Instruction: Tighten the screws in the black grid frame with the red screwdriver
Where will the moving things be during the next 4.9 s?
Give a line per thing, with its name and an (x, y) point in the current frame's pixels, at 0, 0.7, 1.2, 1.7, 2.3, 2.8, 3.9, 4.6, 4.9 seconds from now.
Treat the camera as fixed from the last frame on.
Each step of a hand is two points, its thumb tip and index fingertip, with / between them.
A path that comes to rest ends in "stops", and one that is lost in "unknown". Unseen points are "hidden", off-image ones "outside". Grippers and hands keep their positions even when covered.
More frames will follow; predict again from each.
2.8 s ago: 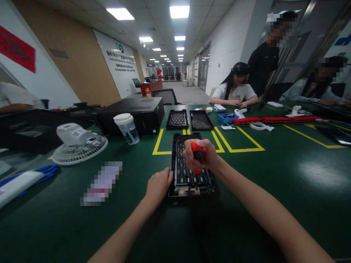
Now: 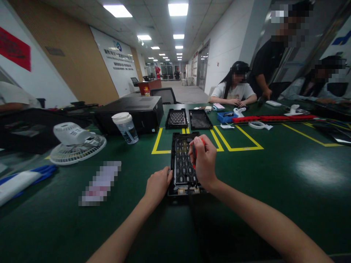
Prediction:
right hand: (197, 138)/(192, 147) (208, 137)/(194, 144) (203, 141)/(193, 149) (199, 136)/(193, 145) (197, 136)/(195, 148) (193, 138)/(189, 151) (197, 137)/(192, 148) (199, 140)/(191, 150) (199, 141)/(192, 150)

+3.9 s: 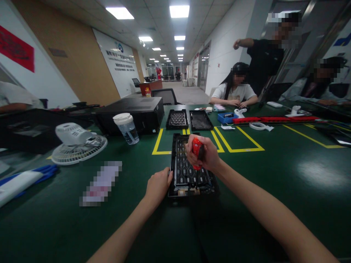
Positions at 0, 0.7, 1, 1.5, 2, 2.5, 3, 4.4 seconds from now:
red and black screwdriver: (197, 155) (199, 157) (199, 158) (197, 158) (196, 158) (195, 157) (197, 159) (205, 154)
left hand: (173, 173)/(170, 172) (173, 173)/(171, 172) (173, 173)/(171, 172) (173, 172)/(171, 172) (173, 172)/(171, 172) (173, 173)/(171, 172) (173, 173)/(171, 173) (186, 177)/(187, 175)
right hand: (198, 138)/(193, 149) (199, 141)/(192, 151) (199, 142)/(193, 151) (198, 141)/(192, 150) (199, 140)/(193, 150) (198, 141)/(193, 149) (199, 140)/(193, 144) (202, 139)/(203, 143)

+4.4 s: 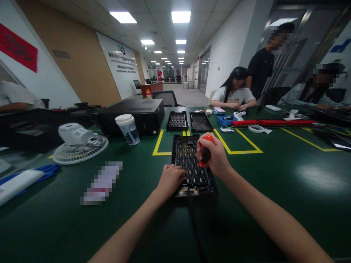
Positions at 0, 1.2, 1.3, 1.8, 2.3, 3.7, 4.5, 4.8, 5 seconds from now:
red and black screwdriver: (205, 155) (226, 152) (226, 152) (226, 151) (227, 151) (220, 151) (184, 151) (181, 153) (180, 154)
left hand: (186, 177)/(187, 175) (191, 184)/(191, 180) (191, 185)/(191, 180) (192, 186)/(191, 181) (190, 187)/(190, 182) (174, 169)/(174, 166) (173, 172)/(171, 171) stops
right hand: (202, 140)/(202, 144) (251, 125)/(243, 131) (251, 126)/(243, 132) (252, 125)/(243, 132) (254, 126)/(244, 132) (240, 129)/(231, 135) (181, 137)/(179, 140) unknown

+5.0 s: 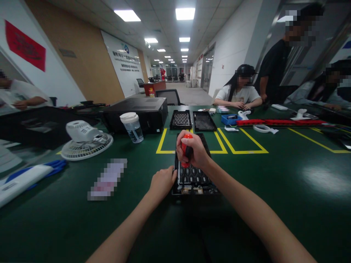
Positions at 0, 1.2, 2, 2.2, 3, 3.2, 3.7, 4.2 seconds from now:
right hand: (182, 140)/(181, 144) (178, 144)/(178, 147) (178, 147)/(177, 150) (178, 147)/(178, 150) (189, 139)/(177, 145) (187, 140)/(176, 146) (184, 143)/(176, 148) (182, 146)/(181, 147)

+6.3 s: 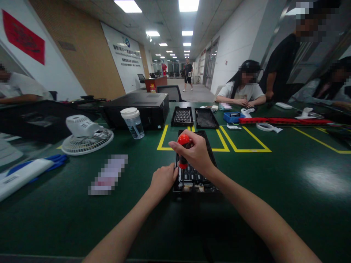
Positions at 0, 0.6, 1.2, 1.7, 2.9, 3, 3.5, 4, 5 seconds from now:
right hand: (172, 144)/(182, 147) (181, 136)/(185, 146) (186, 132)/(186, 138) (188, 137)/(177, 142) (178, 146)/(178, 145) (177, 147)/(180, 145) (175, 146)/(185, 145) (174, 145)/(187, 148) (175, 146)/(188, 150)

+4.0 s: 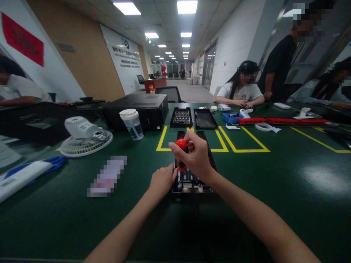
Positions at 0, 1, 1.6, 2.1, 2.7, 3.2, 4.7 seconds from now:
right hand: (172, 146)/(185, 148) (173, 147)/(186, 151) (173, 147)/(167, 141) (177, 151)/(174, 149) (182, 139)/(173, 149) (182, 138)/(175, 147) (180, 147)/(178, 147)

